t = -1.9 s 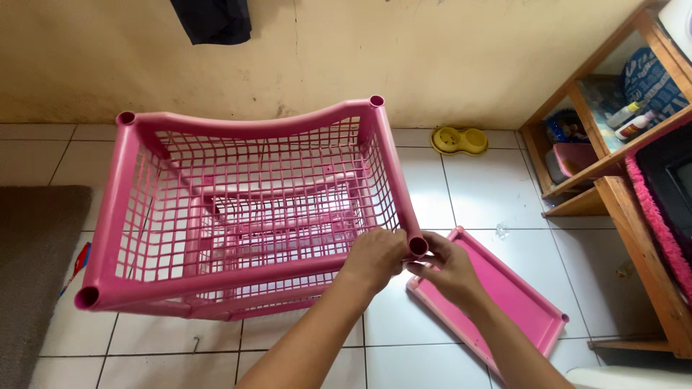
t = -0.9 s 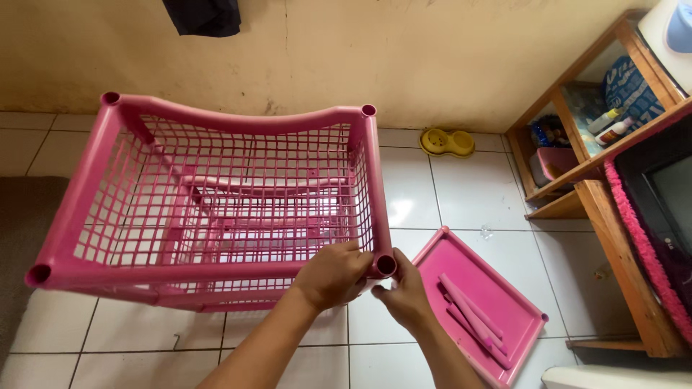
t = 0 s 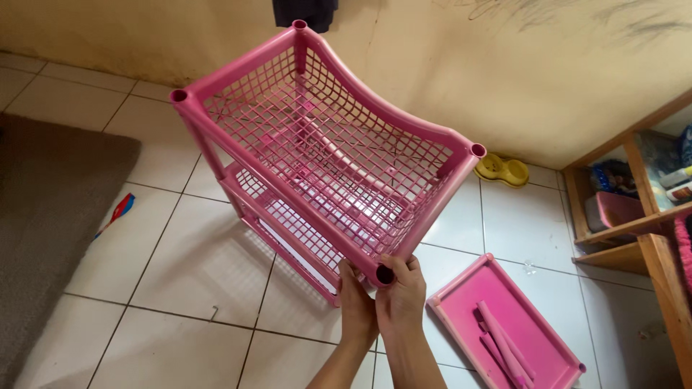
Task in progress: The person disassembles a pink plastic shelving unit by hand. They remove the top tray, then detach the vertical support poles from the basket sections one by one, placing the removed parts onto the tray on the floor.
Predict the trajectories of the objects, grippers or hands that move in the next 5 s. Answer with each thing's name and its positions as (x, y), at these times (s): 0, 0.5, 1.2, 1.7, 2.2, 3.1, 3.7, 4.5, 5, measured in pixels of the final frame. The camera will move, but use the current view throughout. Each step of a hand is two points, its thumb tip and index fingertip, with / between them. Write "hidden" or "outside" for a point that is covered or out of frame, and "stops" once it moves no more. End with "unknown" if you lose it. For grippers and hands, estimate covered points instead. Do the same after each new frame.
pink plastic mesh basket: (330, 151) (324, 154) (330, 153) (329, 150) (384, 165) (376, 172) (370, 176) (370, 187) (380, 225)
pink plastic tiered rack: (324, 205) (321, 203) (326, 204) (321, 204) (342, 205) (344, 211) (349, 220) (351, 225) (351, 244)
left hand: (377, 272)/(366, 262) (366, 289)/(370, 270) (385, 275)/(379, 265) (362, 278)/(360, 278) (345, 280)/(344, 272) (313, 296)/(317, 277) (272, 281)/(281, 241) (334, 271)/(307, 247) (267, 265)/(272, 251)
right hand: (385, 255)/(392, 247) (383, 252)/(386, 255) (379, 263)/(386, 251) (373, 248)/(419, 224) (304, 271)/(332, 257) (469, 207)/(496, 196) (458, 232)/(453, 245) (477, 238)/(488, 246) (519, 255)/(516, 259)

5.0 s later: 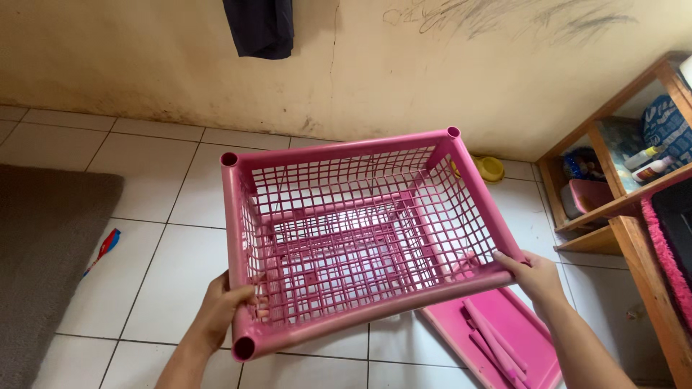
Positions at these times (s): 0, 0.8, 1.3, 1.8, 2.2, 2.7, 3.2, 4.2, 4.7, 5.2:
pink plastic mesh basket: (362, 238) (353, 248) (373, 269) (375, 270) (375, 263) (362, 250) (365, 207) (372, 209) (366, 208) (356, 214)
pink plastic tiered rack: (335, 259) (337, 268) (358, 278) (359, 280) (354, 278) (350, 275) (352, 246) (353, 248) (353, 249) (358, 253)
left hand: (253, 291)/(258, 275) (229, 288)/(233, 270) (231, 297)/(241, 277) (234, 293)/(237, 280) (235, 288)/(241, 271) (229, 273)/(243, 255) (247, 238)/(254, 225) (258, 240)/(266, 223) (259, 233)/(258, 217) (466, 297)/(469, 280)
right hand: (499, 252)/(498, 255) (471, 234)/(479, 236) (485, 217)/(493, 204) (487, 217)/(501, 204) (490, 211)/(508, 196) (507, 290)/(513, 306) (492, 264)/(502, 261) (500, 256)/(521, 275) (499, 257)/(500, 262) (514, 265)/(496, 263)

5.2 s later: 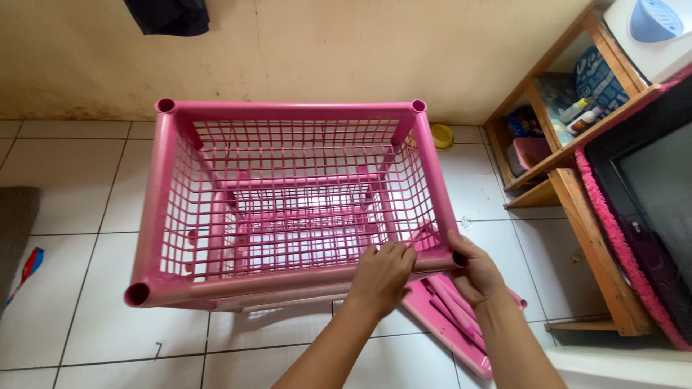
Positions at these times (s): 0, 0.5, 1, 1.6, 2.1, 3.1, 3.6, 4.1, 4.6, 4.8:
pink plastic mesh basket: (294, 200) (309, 185) (305, 191) (314, 197) (321, 193) (322, 234) (314, 219) (323, 193) (330, 176) (334, 174)
pink plastic tiered rack: (301, 240) (302, 238) (304, 235) (309, 237) (311, 233) (307, 257) (306, 255) (313, 238) stops
left hand: (409, 270)/(410, 253) (414, 252)/(409, 253) (410, 272)/(408, 267) (177, 256)/(172, 265) (167, 254)/(177, 248) (191, 183)/(169, 178) (180, 161)/(163, 146) (196, 290)/(170, 280) (173, 231)/(172, 232) (163, 212)/(165, 216)
right hand: (455, 231)/(439, 231) (485, 225)/(453, 221) (423, 210)/(424, 203) (437, 206)/(433, 208) (453, 214)/(456, 212) (459, 225)/(458, 213) (456, 215)/(458, 203) (460, 206)/(459, 200) (457, 205)/(456, 200) (471, 204)/(469, 197)

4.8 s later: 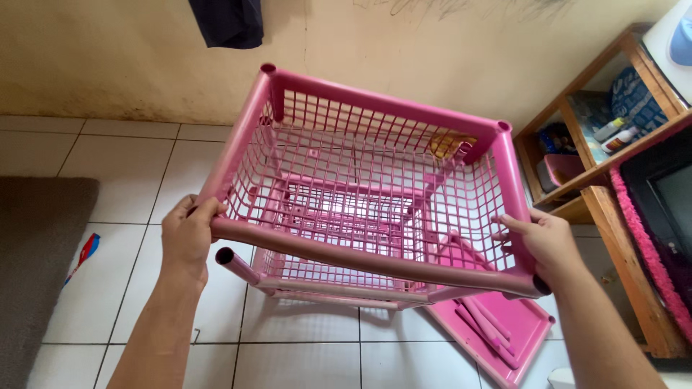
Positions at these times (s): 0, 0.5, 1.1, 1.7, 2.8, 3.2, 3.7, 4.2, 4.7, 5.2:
pink plastic mesh basket: (376, 178) outside outside (544, 310) (439, 370) stops
pink plastic pole: (452, 293) (452, 293) (452, 293) (452, 293) (452, 293) (452, 293) (466, 261) (456, 239) stops
left hand: (217, 205)/(218, 209) (407, 164)/(386, 144) (556, 298)/(524, 247) (461, 312)/(457, 309) (442, 347)/(447, 319) (373, 317)/(377, 288) (350, 280)/(352, 263) (350, 254)/(346, 249) (357, 246)/(347, 246) (365, 248)/(349, 249)
right hand: (504, 217)/(502, 210) (689, 262)/outside outside (570, 372)/(581, 363) (555, 325)/(573, 308) (469, 309)/(498, 261) (461, 242)/(461, 248) (443, 218)/(443, 226) (450, 214)/(446, 224) (435, 225)/(444, 235)

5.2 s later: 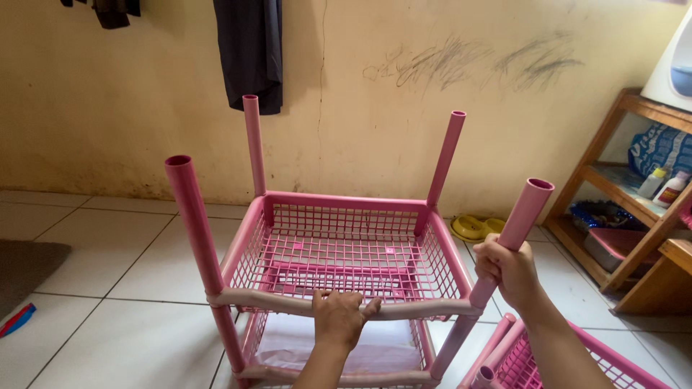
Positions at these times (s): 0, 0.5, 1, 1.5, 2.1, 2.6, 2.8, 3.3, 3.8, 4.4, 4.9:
pink plastic pole: (510, 243) (506, 238) (511, 241) (512, 237) (511, 240) (589, 224) (613, 176) (611, 374) outside stops
pink plastic pole: (197, 227) (197, 227) (197, 227) (197, 227) (197, 227) (197, 227) (197, 227) (197, 227) (197, 227) (197, 227) (225, 214)
left hand: (381, 299)/(359, 309) (381, 293)/(356, 306) (378, 293)/(351, 309) (381, 292)/(356, 308) (382, 291)/(356, 307) (378, 293)/(353, 307) (375, 298)/(353, 310) (364, 296)/(342, 307) (370, 296)/(347, 309) (288, 267)/(259, 247) (274, 265)/(254, 252)
right hand: (479, 248)/(495, 258) (485, 229)/(498, 240) (477, 240)/(490, 254) (481, 235)/(481, 249) (483, 242)/(481, 262) (552, 224)/(545, 260) (566, 181)/(552, 215) (608, 385)/(627, 379) outside (337, 241)/(346, 216) (220, 235)/(243, 233)

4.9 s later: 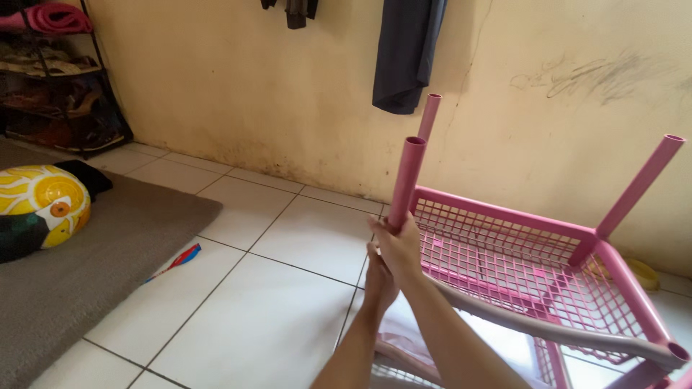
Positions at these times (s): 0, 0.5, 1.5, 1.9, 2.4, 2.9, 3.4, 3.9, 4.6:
pink plastic tiered rack: (514, 292) (492, 271) (466, 267) (457, 262) (458, 262) (462, 266) (486, 274) (481, 275) (494, 285)
pink plastic pole: (402, 200) (403, 209) (420, 226) (441, 233) (448, 243) (453, 241) (458, 241) (448, 237) outside
left hand: (405, 258)/(384, 241) (406, 266)/(401, 264) (417, 286)/(407, 270) (439, 311)/(417, 263) (427, 318)/(424, 279) (432, 305)/(430, 276) (440, 313)/(439, 287) (435, 307)/(429, 290) (529, 349)/(547, 300)
right hand: (370, 219)/(386, 221) (374, 226)/(386, 239) (386, 253)/(399, 257) (412, 234)/(422, 250) (421, 261)/(429, 266) (426, 240)/(424, 262) (431, 261)/(435, 264) (415, 243)/(422, 261) (691, 264)/(666, 263)

